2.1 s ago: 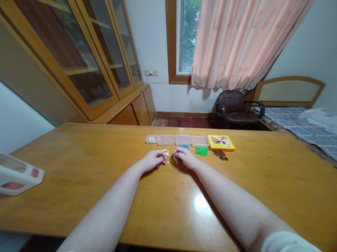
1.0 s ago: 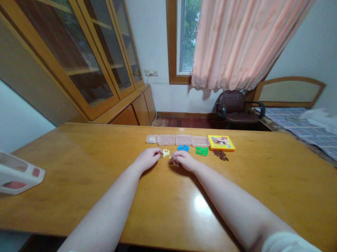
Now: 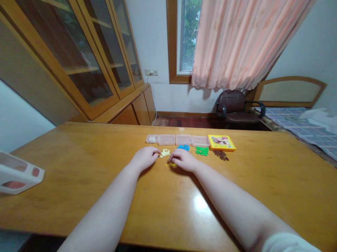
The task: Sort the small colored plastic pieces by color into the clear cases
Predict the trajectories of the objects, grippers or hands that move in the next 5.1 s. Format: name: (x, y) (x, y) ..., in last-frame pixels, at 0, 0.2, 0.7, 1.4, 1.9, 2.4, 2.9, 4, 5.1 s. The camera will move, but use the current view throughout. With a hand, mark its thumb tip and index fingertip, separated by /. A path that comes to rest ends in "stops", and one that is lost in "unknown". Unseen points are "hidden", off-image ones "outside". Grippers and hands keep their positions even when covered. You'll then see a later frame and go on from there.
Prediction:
bunch of bright yellow plastic pieces: (172, 165) (172, 165) (172, 165) (172, 165) hidden hidden hidden (150, 147) (150, 147)
left hand: (157, 154)/(161, 155) (156, 155)/(161, 156) (153, 154)/(157, 155) (165, 164)/(169, 166) (189, 190)/(184, 167) (165, 187)/(161, 166) (155, 161)/(150, 147) (163, 175)/(160, 156) (166, 165)/(162, 150)
right hand: (174, 161)/(170, 163) (172, 163)/(166, 163) (172, 161)/(168, 161) (173, 153)/(169, 153) (180, 145)/(177, 147) (178, 146)/(175, 149) (178, 147)/(174, 151) (169, 157)/(170, 163) (174, 154)/(171, 150)

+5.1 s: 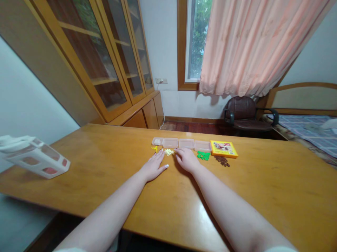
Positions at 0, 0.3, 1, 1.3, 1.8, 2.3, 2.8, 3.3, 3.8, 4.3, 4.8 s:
small clear plastic case with white label: (157, 141) (157, 141) (157, 141) (157, 141) (157, 141) (159, 141) (157, 150) (169, 161) (181, 168) (188, 164) (193, 164)
bunch of bright yellow plastic pieces: (155, 148) (155, 148) (155, 148) (155, 148) (155, 148) (155, 153) (156, 159) (194, 184) stops
left hand: (168, 166)/(166, 152) (171, 168)/(168, 153) (170, 168)/(173, 157) (169, 167)/(171, 157) (168, 164)/(171, 155) (157, 146)/(162, 139) (156, 160)/(159, 148) (174, 173)/(171, 157) (174, 172)/(169, 156) (176, 175)/(172, 162) (207, 198)/(199, 171)
right hand: (176, 156)/(173, 153) (172, 162)/(171, 160) (171, 164)/(170, 158) (172, 161)/(173, 158) (172, 161)/(171, 154) (174, 157)/(174, 158) (175, 157)/(176, 159) (175, 166)/(174, 153) (187, 175)/(186, 163) (191, 171)/(188, 163) (199, 168)/(193, 162)

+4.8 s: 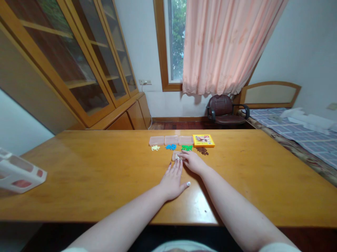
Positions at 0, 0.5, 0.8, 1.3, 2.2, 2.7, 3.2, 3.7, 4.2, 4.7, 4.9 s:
left hand: (189, 184)/(183, 162) (172, 154)/(174, 150) (175, 161)/(178, 152) (175, 161)/(177, 158) (175, 163)/(180, 159) (175, 160)/(175, 161) (170, 152)/(171, 154) (166, 148)/(166, 144) (171, 154)/(171, 145) (171, 162)/(172, 155) (170, 159)/(172, 154)
right hand: (183, 160)/(177, 155) (181, 163)/(181, 150) (179, 162)/(179, 148) (177, 163)/(179, 149) (177, 163)/(179, 152) (177, 162)/(180, 151) (177, 168)/(177, 149) (177, 163)/(178, 146) (179, 163)/(181, 148) (179, 164)/(181, 149) (181, 160)/(182, 151)

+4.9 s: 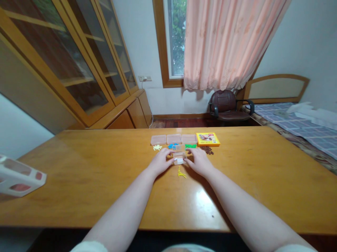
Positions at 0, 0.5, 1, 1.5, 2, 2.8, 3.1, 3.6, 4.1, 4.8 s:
left hand: (174, 160)/(175, 154) (176, 171)/(176, 171) (175, 173)/(177, 172) (176, 172)/(176, 173) (176, 164)/(177, 164) (179, 180)/(178, 179) (177, 176)/(178, 176) (175, 159)/(177, 159) (177, 171)/(177, 171) (179, 171)/(177, 170)
right hand: (185, 160)/(186, 151) (183, 177)/(184, 176) (184, 173)/(185, 175) (185, 172)/(185, 173) (187, 172)/(185, 173) (186, 171)/(188, 172) (187, 170)/(188, 172) (187, 169)/(189, 170) (187, 162)/(188, 162) (190, 175)/(185, 175)

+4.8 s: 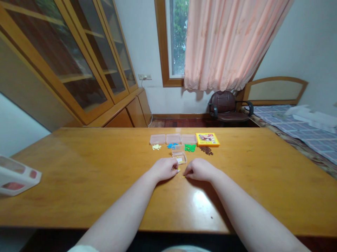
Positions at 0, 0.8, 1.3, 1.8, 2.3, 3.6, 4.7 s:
left hand: (178, 171)/(176, 170) (175, 168)/(174, 169) (174, 160)/(176, 157) (178, 170)/(177, 169) (178, 168)/(176, 169) (179, 169)/(177, 170) (176, 164)/(176, 165)
right hand: (189, 175)/(184, 175) (188, 169)/(186, 170) (188, 169)/(188, 170) (188, 169)/(189, 170) (189, 167)/(189, 169) (187, 167)/(189, 169) (182, 169)/(184, 171)

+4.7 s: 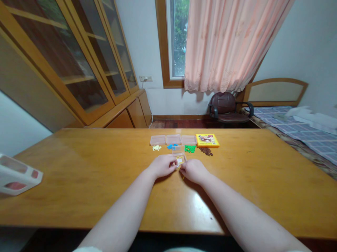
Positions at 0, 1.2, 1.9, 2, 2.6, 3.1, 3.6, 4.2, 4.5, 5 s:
left hand: (176, 165)/(176, 166) (176, 163)/(177, 164) (184, 179)/(180, 176) (184, 180)/(180, 176) (179, 176)/(180, 177) (177, 169)/(178, 168) stops

